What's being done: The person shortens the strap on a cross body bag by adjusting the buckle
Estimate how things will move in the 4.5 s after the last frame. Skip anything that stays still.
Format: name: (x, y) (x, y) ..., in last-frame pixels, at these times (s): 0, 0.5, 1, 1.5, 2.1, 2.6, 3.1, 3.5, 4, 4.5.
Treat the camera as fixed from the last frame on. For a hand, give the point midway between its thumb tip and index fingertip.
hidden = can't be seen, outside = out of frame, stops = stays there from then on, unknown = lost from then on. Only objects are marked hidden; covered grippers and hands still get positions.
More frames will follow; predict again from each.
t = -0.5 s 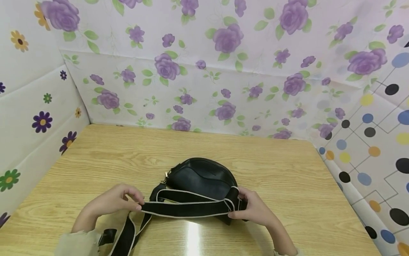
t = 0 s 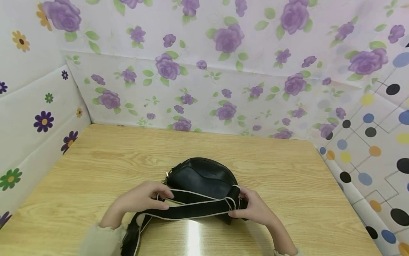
black crossbody bag strap with white edging: (192, 210) (205, 209) (214, 207) (217, 205) (219, 206) (216, 206) (213, 207) (209, 205) (204, 204) (199, 205)
left hand: (170, 200) (200, 200) (218, 203) (217, 203) (213, 208) (206, 207) (199, 206) (191, 205) (182, 204) (174, 203)
right hand: (225, 200) (224, 200) (224, 201) (224, 201) (224, 204) (226, 207) (226, 207) (227, 206) (230, 206) (231, 208)

